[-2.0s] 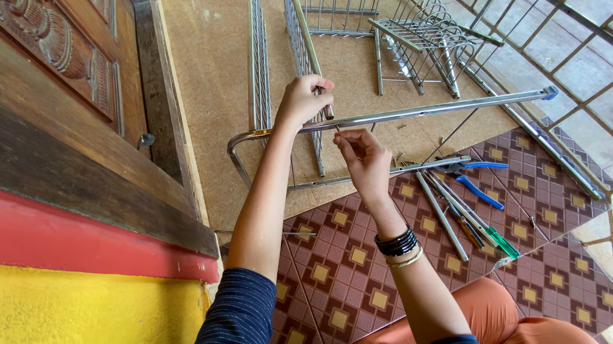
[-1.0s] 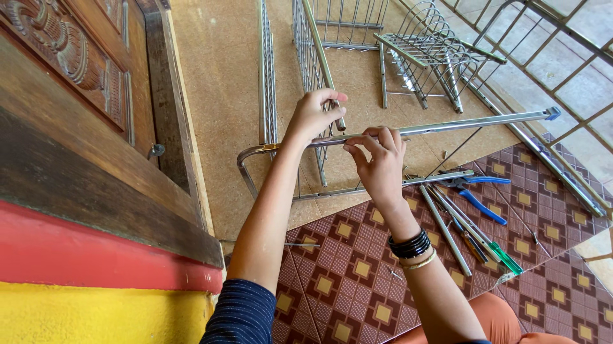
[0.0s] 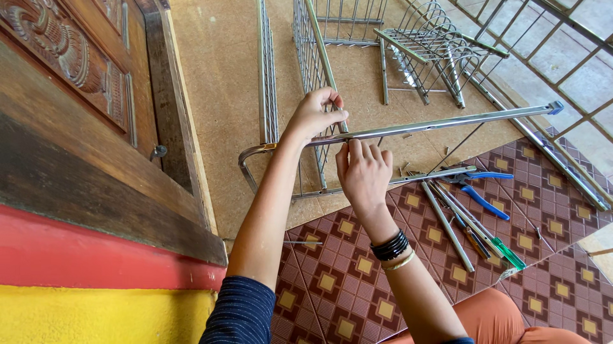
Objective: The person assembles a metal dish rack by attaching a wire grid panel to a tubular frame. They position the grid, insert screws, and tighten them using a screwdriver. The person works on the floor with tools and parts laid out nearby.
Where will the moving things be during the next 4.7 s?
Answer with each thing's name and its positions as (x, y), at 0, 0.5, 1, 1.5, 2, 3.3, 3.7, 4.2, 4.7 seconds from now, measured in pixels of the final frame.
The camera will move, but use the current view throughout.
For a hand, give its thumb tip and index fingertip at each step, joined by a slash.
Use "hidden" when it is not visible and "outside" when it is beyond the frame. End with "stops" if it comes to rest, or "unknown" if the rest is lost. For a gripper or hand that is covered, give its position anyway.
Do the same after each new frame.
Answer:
right hand: (346, 145)/(352, 151) (344, 146)/(351, 149) (343, 144)/(350, 151) (344, 140)/(349, 149) (336, 149)/(355, 152) (341, 142)/(354, 158) (335, 148)/(363, 146) (346, 146)/(349, 131) (346, 146)/(351, 131)

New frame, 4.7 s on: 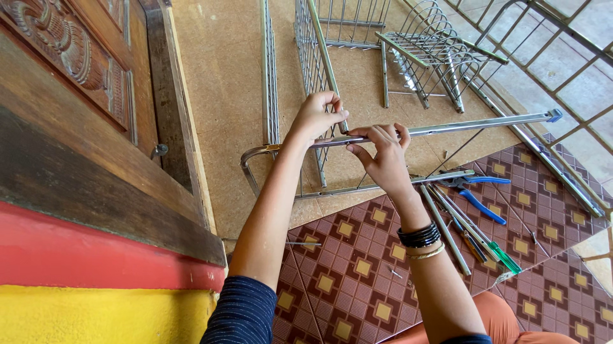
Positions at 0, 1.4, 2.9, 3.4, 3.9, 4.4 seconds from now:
chrome wire grid panel: (315, 71) (317, 71) (314, 71) (317, 72) (323, 79) (328, 92)
dark-handled screwdriver: (464, 234) (464, 234) (464, 234) (464, 234) (464, 234) (464, 212)
right hand: (347, 148)/(353, 133) (350, 145)/(354, 135) (349, 141)/(344, 152) (354, 139)/(351, 152) (393, 188)/(398, 193) (448, 209)/(457, 206)

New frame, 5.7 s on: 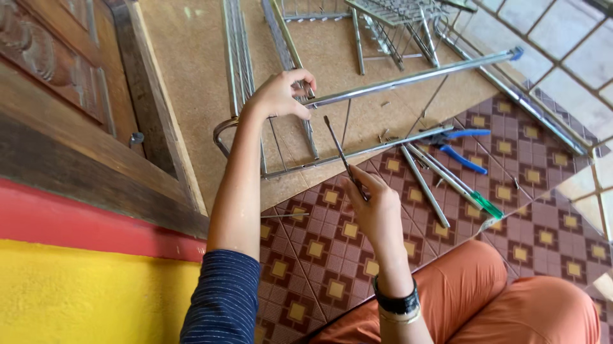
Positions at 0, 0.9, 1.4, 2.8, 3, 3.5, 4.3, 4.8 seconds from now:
dark-handled screwdriver: (347, 163) (332, 156) (329, 163) (323, 169) (327, 170) (328, 185) (335, 180) (331, 179)
right hand: (345, 183)/(353, 166) (348, 182)/(349, 159) (339, 180)/(343, 157) (332, 180)/(337, 175) (335, 178)/(338, 170) (328, 187)/(335, 167) (337, 183)/(338, 171) (346, 176)/(335, 176)

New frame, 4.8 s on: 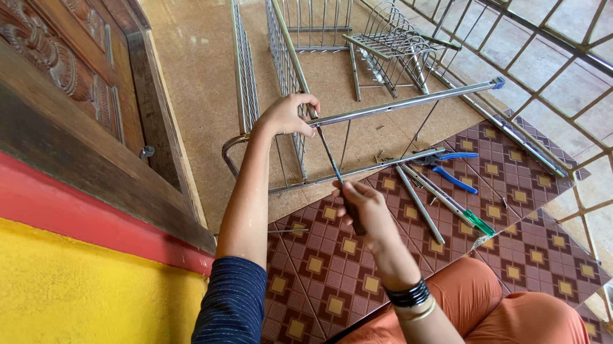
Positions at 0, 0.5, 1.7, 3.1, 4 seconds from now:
dark-handled screwdriver: (341, 182) (344, 178) (341, 178) (343, 175) (347, 202)
right hand: (346, 187)/(336, 186) (349, 194)/(356, 183) (336, 197)/(345, 192) (349, 197)/(362, 197) (353, 213)/(364, 211)

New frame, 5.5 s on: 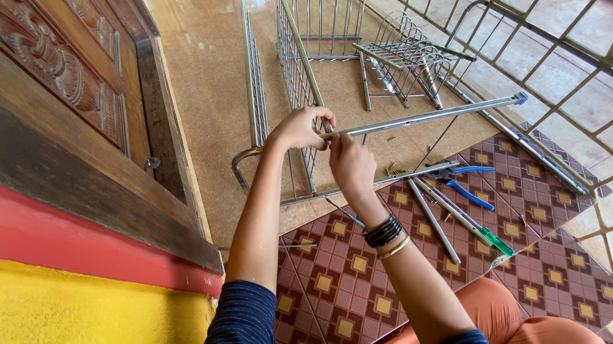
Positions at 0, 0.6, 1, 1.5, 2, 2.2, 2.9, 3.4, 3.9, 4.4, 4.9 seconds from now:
dark-handled screwdriver: (349, 215) (349, 215) (351, 215) (367, 193) (359, 193) (358, 194) (361, 194) (369, 191) stops
right hand: (335, 132)/(337, 147) (334, 136)/(329, 156) (361, 229)/(369, 212) (367, 214)/(372, 206) (362, 212)/(365, 204) (360, 212)/(365, 201) (367, 202)/(354, 202) (372, 205)/(383, 207) (372, 205)/(383, 203) (373, 195)/(386, 194) (372, 208)/(384, 209)

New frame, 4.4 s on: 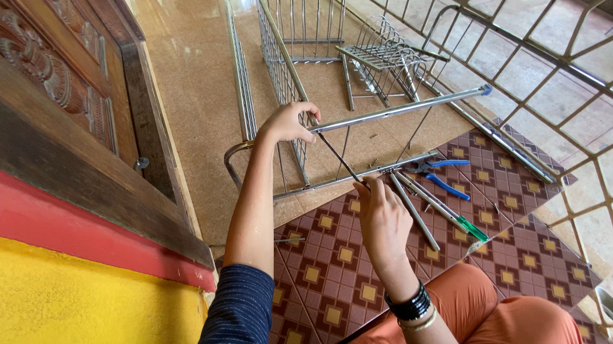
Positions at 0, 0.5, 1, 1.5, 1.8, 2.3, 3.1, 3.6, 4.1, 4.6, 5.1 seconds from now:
right hand: (358, 182)/(370, 181) (357, 194)/(368, 196) (358, 191)/(372, 198) (351, 192)/(368, 199) (358, 200)/(365, 184) (366, 197)/(361, 178) (364, 200)/(360, 180) (346, 197)/(357, 193) (353, 203)/(367, 207) (352, 197)/(366, 210) (354, 190)/(367, 198)

